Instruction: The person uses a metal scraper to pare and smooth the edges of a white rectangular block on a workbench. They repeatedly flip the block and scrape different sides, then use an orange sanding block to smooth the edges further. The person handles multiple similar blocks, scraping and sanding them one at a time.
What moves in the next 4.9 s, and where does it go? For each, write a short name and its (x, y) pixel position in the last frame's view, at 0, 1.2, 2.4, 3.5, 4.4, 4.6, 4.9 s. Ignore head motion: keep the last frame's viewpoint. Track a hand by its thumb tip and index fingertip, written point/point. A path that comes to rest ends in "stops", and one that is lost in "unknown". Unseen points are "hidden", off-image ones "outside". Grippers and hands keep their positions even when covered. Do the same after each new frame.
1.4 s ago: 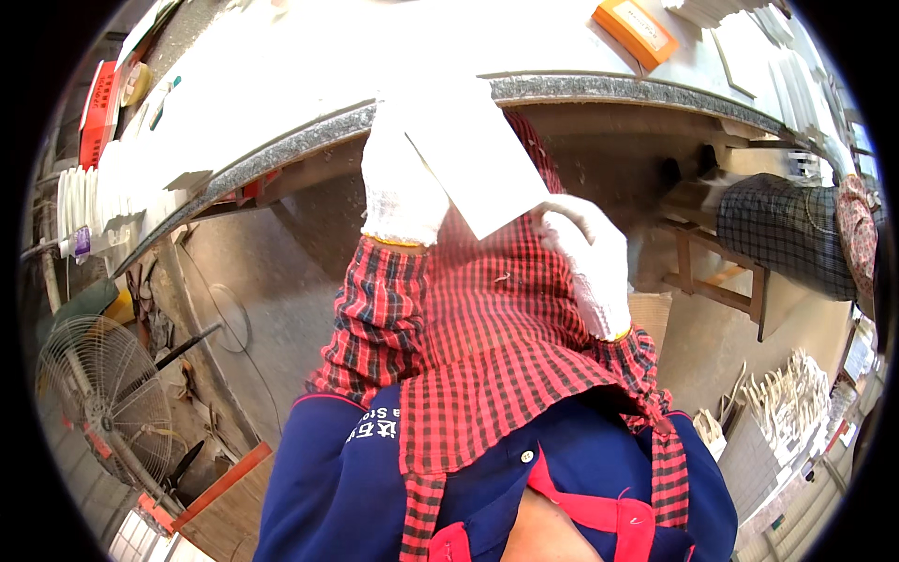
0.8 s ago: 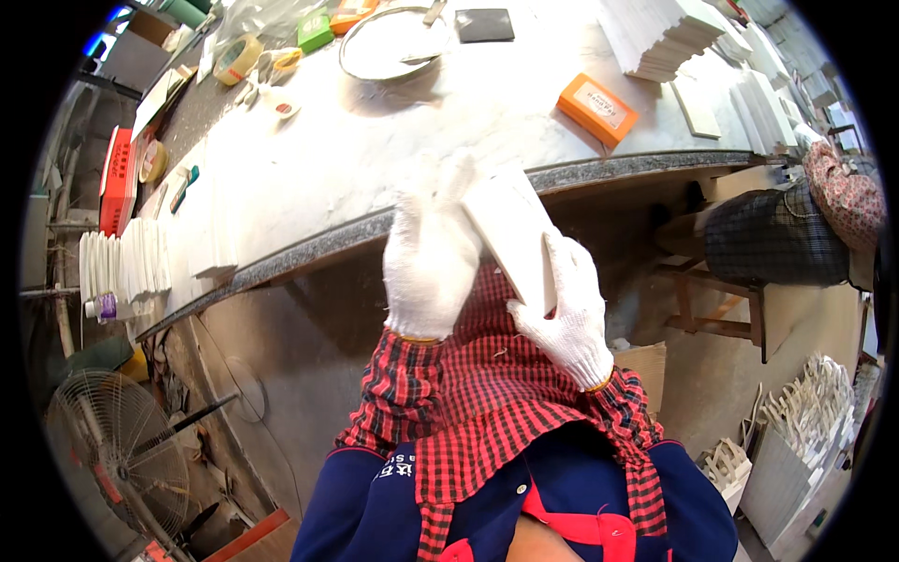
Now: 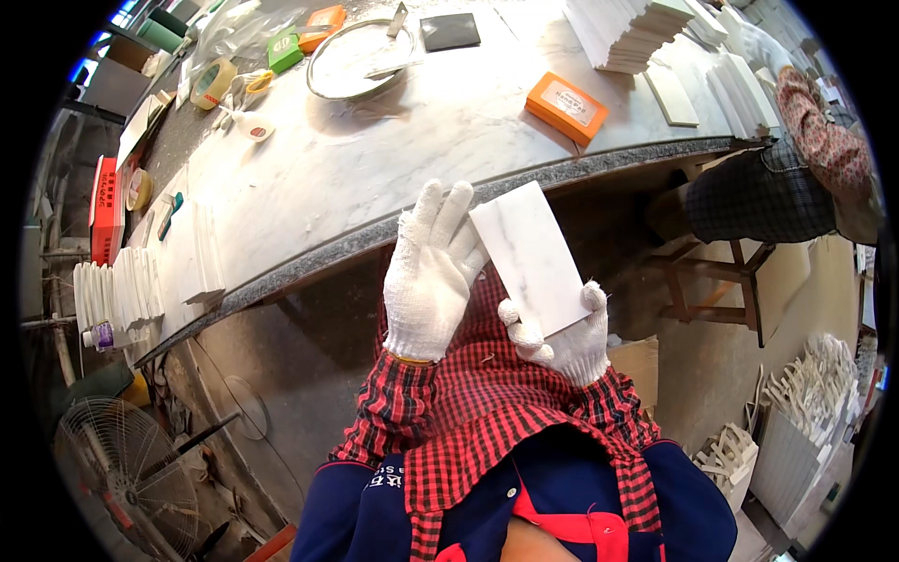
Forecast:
white rectangular marble tile: (531, 259) (731, 85) hidden hidden hidden hidden hidden
white rectangular marble tile: (197, 253) (197, 253) (197, 253) (479, 216) (487, 248) (488, 280) (472, 277)
left hand: (401, 217)/(437, 182) (227, 296)/(227, 272) (221, 275)/(181, 282) (441, 312)/(339, 245) (394, 259)/(415, 243) (416, 253)/(432, 234) (383, 256)/(401, 234)
right hand: (597, 281)/(514, 264) (720, 141)/(751, 119) (680, 10)/outside (461, 242)/(469, 205) (498, 230)/(482, 222) (483, 236)/(469, 240) (460, 290)/(455, 294)

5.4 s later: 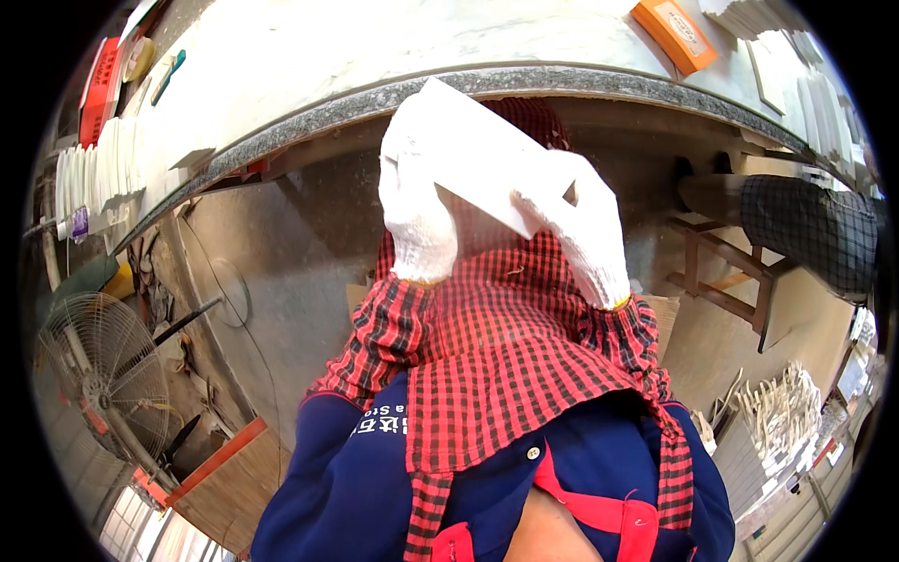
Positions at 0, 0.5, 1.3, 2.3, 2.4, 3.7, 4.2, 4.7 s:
white rectangular marble tile: (480, 155) (502, 114) (457, 59) (446, 52) (445, 53) (441, 53) (434, 53) (433, 56)
metal scraper blade: outside outside outside (550, 20) (548, 19) (534, 16) (540, 54) (561, 61)
left hand: (401, 145)/(410, 111) (449, 163)/(356, 77) (417, 104)/(404, 13) (417, 46)/outside (422, 45)/outside (399, 108)/(364, 14) (406, 99)/(371, 12) (409, 104)/(372, 20)
right hand: (519, 189)/(534, 166) (577, 81)/(571, 73) outside outside outside outside (566, 32)/(551, 26) (593, 54)/(586, 36)

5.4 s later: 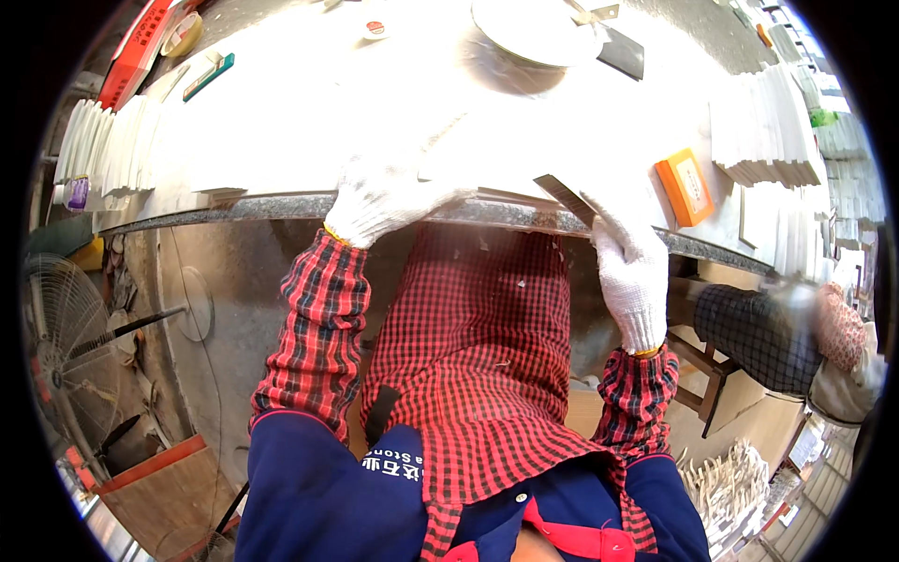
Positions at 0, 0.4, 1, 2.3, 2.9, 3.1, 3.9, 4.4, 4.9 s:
metal scraper blade: (566, 200) (557, 183) (543, 166) (545, 175) (541, 179) (545, 177) (592, 134) stops
small white glue bottle with red label: (374, 24) (374, 24) (374, 24) (374, 24) (372, 29) (371, 26) (434, 170) (466, 198) (454, 194)
left hand: (464, 194)/(449, 115) (466, 193)/(453, 116) (466, 197)/(452, 119) (382, 72)/(344, 50) (399, 45)/(369, 37) (401, 40)/(375, 37) (411, 159)/(410, 161) (435, 183)/(442, 178) (427, 187)/(437, 179)
right hand: (597, 226)/(591, 203) (580, 214)/(579, 184) (567, 194)/(567, 169) (574, 209)/(569, 182) (565, 207)/(561, 181) (580, 210)/(573, 185) (607, 161)/(609, 133) stops

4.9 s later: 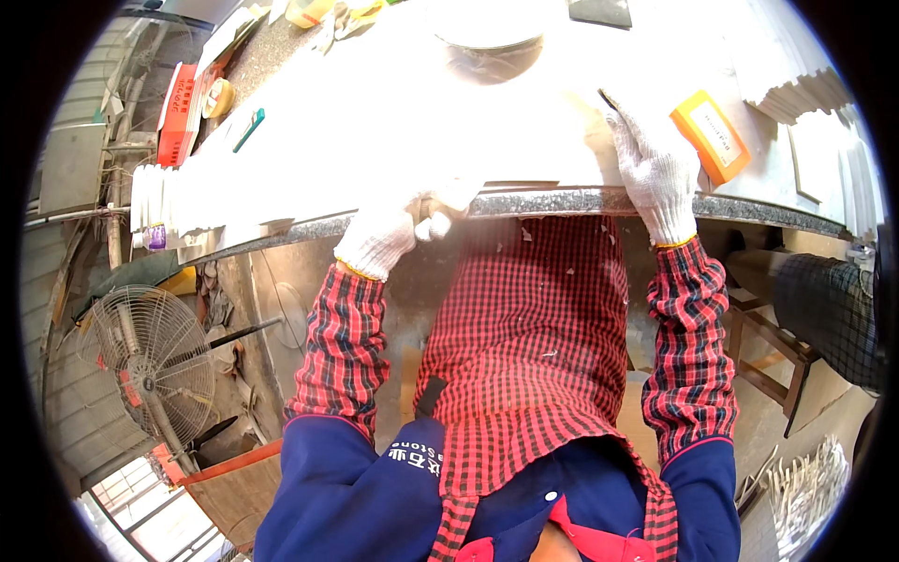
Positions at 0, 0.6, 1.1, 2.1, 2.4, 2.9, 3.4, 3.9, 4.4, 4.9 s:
metal scraper blade: (593, 103) (594, 102) (595, 102) (596, 103) (596, 102) (597, 103) (599, 102) (598, 105) (590, 108) (535, 85)
small white glue bottle with red label: (447, 194) (445, 194) (446, 193) (447, 190) (446, 191) (448, 190) (462, 204) (370, 116) (342, 98) (333, 93)
left hand: (439, 190)/(454, 180) (432, 184)/(448, 178) (420, 179)/(446, 176) (434, 183)/(447, 168) (426, 176)/(455, 165) (429, 164)/(457, 167) (457, 186)/(466, 191) (376, 117)/(369, 106) (353, 99)/(335, 100) (395, 155)/(368, 122)
right hand: (616, 126)/(612, 95) (614, 125)/(615, 100) (617, 126)/(618, 103) (617, 125)/(617, 95) (618, 124)/(616, 94) (618, 124)/(614, 91) (621, 126)/(615, 94) (623, 127)/(616, 95) (611, 123)/(606, 98) (573, 101)/(569, 83)

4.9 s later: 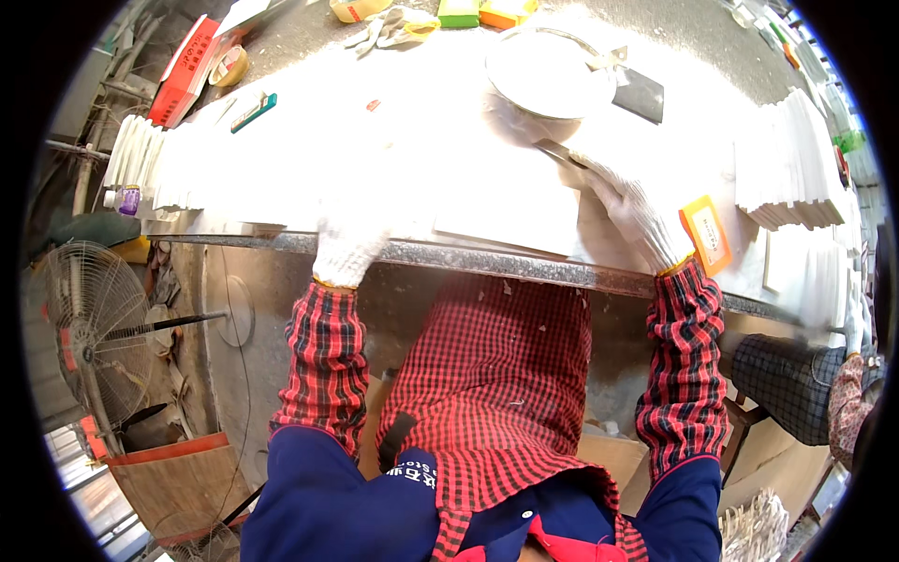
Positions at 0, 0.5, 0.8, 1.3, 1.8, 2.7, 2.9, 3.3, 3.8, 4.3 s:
white rectangular marble tile: (506, 205) (513, 212) (513, 212) (503, 203) (513, 204) (541, 112) (544, 105) (515, 207) (526, 223) (533, 229)
metal scraper blade: (560, 153) (552, 147) (551, 149) (570, 196) (592, 190) (653, 175) (660, 182) (622, 221) (585, 229) (590, 217)
left hand: (410, 187)/(388, 144) (514, 196)/(510, 115) (510, 202)/(505, 117) (474, 248)/(474, 158) (477, 247)/(478, 163) (515, 125)/(495, 76) (511, 110)/(497, 77) (483, 250)/(478, 171) (521, 269)/(521, 197) (520, 269)/(520, 188)
right hand: (592, 178)/(591, 159) (573, 166)/(563, 139) (578, 172)/(571, 147) (598, 225)/(593, 200) (616, 226)/(615, 199) (666, 221)/(669, 196) (671, 228)/(675, 203) (637, 265)/(643, 237) (597, 259)/(610, 233) (593, 249)/(603, 217)

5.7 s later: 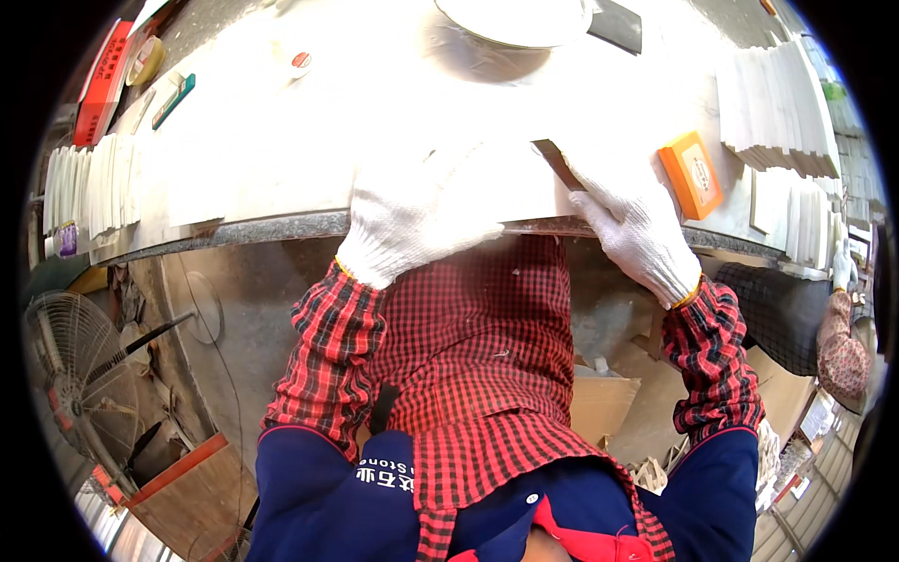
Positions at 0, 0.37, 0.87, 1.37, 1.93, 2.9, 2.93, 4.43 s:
metal scraper blade: (558, 164) (570, 175) (533, 131) (534, 137) (539, 146) (529, 145) (529, 146) (547, 159)
left hand: (495, 227)/(478, 135) (491, 223)/(480, 133) (512, 221)/(491, 113) (501, 215)/(497, 146) (503, 208)/(497, 156) (507, 221)/(496, 167) (509, 220)/(496, 166) (512, 211)/(517, 152)
right hand: (581, 196)/(575, 163) (600, 206)/(590, 170) (568, 153)/(562, 134) (568, 154)/(557, 135) (564, 171)/(560, 148) (564, 164)/(549, 144) (565, 165)/(552, 144) (566, 194)/(570, 175)

